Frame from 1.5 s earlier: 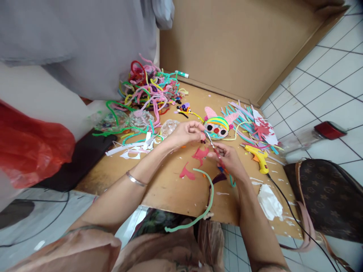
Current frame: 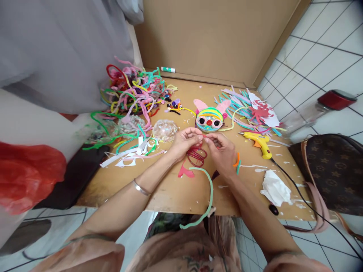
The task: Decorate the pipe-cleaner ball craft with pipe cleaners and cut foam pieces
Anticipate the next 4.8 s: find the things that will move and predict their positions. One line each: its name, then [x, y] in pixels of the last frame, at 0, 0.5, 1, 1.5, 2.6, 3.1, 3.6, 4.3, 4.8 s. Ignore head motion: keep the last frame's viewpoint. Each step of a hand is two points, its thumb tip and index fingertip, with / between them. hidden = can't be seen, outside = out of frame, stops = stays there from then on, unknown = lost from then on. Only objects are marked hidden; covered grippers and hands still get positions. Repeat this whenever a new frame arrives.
red-handled scissors: [196, 155] [196, 155] [196, 155] [196, 155] [196, 155] [196, 155] [196, 155] [195, 152] [203, 139]
small red foam cutout: [204, 138] [204, 135] [205, 134] [205, 136] [204, 138] [205, 136] [206, 139] [192, 124] [181, 117]
left hand: [205, 138]/[200, 136] [205, 136]/[201, 135] [206, 137]/[202, 133] [206, 138]/[202, 133] [204, 138]/[202, 133] [204, 133]/[203, 138] [208, 139]/[204, 141] [195, 124]/[190, 128] [184, 116]/[180, 120]
right hand: [206, 138]/[205, 138] [206, 137]/[207, 139] [208, 136]/[209, 139] [207, 136]/[208, 140] [205, 140]/[207, 134] [207, 136]/[208, 138] [206, 138]/[207, 141] [197, 154]/[195, 151] [204, 146]/[206, 134]

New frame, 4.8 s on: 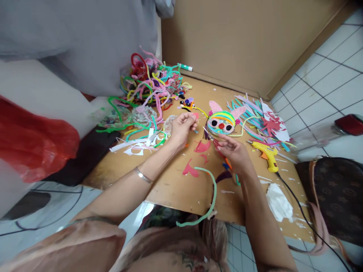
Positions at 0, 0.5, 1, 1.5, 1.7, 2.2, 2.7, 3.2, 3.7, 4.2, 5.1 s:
red-handled scissors: [214, 141] [215, 144] [216, 145] [216, 145] [213, 144] [204, 155] [204, 159] stops
small red foam cutout: [196, 116] [204, 125] [206, 127] [206, 128] [203, 126] [203, 121] [208, 119] [211, 121] stops
left hand: [199, 116]/[194, 119] [205, 124]/[201, 124] [207, 125]/[203, 127] [205, 126]/[204, 127] [203, 124]/[201, 125] [203, 121]/[200, 119] [209, 120]/[205, 117] [210, 121]/[209, 120] [211, 123]/[211, 121] [213, 124]/[212, 122] [214, 125]/[212, 120]
right hand: [214, 149]/[216, 137] [210, 144]/[208, 141] [209, 145]/[207, 142] [210, 144]/[207, 142] [208, 148]/[208, 142] [208, 162]/[201, 160] [220, 122]/[215, 116] [220, 126]/[214, 118] [221, 127]/[214, 120] [219, 127]/[212, 123] [217, 127]/[212, 123]

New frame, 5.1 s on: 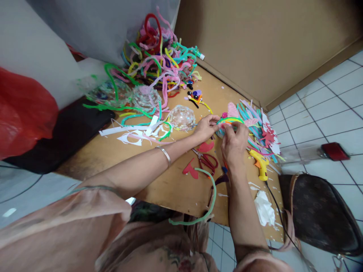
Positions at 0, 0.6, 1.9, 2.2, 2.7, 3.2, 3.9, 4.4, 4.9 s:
right hand: [226, 130]/[221, 125] [225, 132]/[219, 128] [235, 134]/[230, 123] [235, 133]/[230, 123] [233, 131]/[230, 123] [245, 132]/[242, 123] [253, 133]/[249, 125] [236, 132]/[233, 125] [236, 132]/[234, 124]

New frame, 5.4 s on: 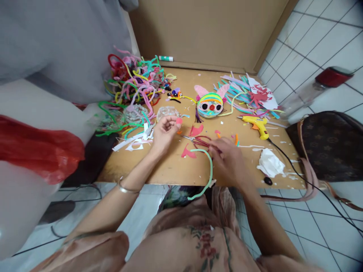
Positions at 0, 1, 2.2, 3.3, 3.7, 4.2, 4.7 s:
red-handled scissors: [200, 141] hidden [202, 129] stops
small red foam cutout: [179, 121] [215, 98] [211, 134] [206, 125] [207, 128] [210, 130] [204, 124]
long light green pipe cleaner: [211, 172] [160, 148] [165, 127] stops
tiny white scrap: [222, 122] [222, 122] [223, 121] [216, 124] [210, 124] [210, 122] [206, 122]
left hand: [183, 124]/[178, 121] [220, 99]/[212, 99] [211, 134]/[211, 138] [208, 124]/[205, 131] [208, 127]/[207, 132] [212, 129]/[209, 136] [208, 122]/[204, 128]
right hand: [212, 147]/[205, 145] [193, 122]/[188, 116] [226, 121]/[224, 123] [215, 123]/[217, 124] [209, 122]/[212, 123] [210, 121]/[212, 124] [209, 119]/[207, 124]

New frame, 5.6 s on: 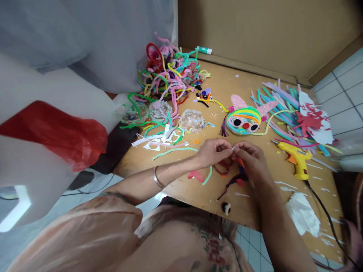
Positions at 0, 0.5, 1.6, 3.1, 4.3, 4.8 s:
red-handled scissors: [223, 165] [223, 165] [219, 155] [268, 153] stops
orange pipe cleaner: [240, 162] [240, 162] [240, 162] [221, 173] [176, 143] [138, 144]
short teal pipe cleaner: [266, 187] [266, 187] [266, 187] [234, 185] hidden hidden
dark purple strand bundle: [234, 181] [234, 181] [234, 181] [221, 185] [185, 175] [154, 153]
tiny white scrap: [233, 148] [251, 151] hidden hidden hidden hidden
left hand: [237, 152]/[230, 154] [233, 159]/[233, 157] [217, 131]/[221, 133] [231, 155]/[232, 153] [189, 164]/[194, 162] [171, 162]/[175, 156]
right hand: [231, 149]/[232, 151] [251, 150]/[252, 154] [225, 162]/[222, 160] [242, 173]/[246, 161] [221, 187]/[217, 182] [173, 131]/[168, 132]

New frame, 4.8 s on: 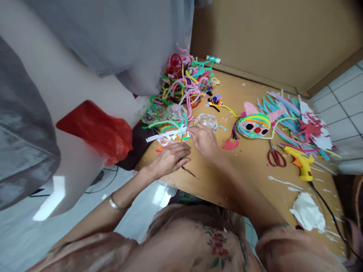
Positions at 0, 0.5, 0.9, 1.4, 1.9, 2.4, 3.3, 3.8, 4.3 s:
white paper strip: [183, 130] [183, 133] [190, 124] [229, 132] [227, 133] [205, 122] hidden hidden hidden
short torn white paper piece: hidden hidden hidden hidden hidden [232, 146] [241, 143] stops
left hand: [189, 161]/[192, 156] [186, 157]/[189, 155] [178, 144]/[179, 141] [215, 136]/[209, 138] [244, 141]/[233, 146] [222, 118]/[221, 131] [245, 139]/[235, 145] [245, 147]/[239, 149] [247, 148]/[241, 146]
right hand: [192, 132]/[186, 133] [187, 129]/[183, 130] [199, 126]/[196, 129] [237, 139]/[236, 141] [241, 148]/[239, 153] [237, 153]/[234, 159] [248, 147]/[244, 143] [243, 147]/[242, 151] [245, 147]/[243, 151]

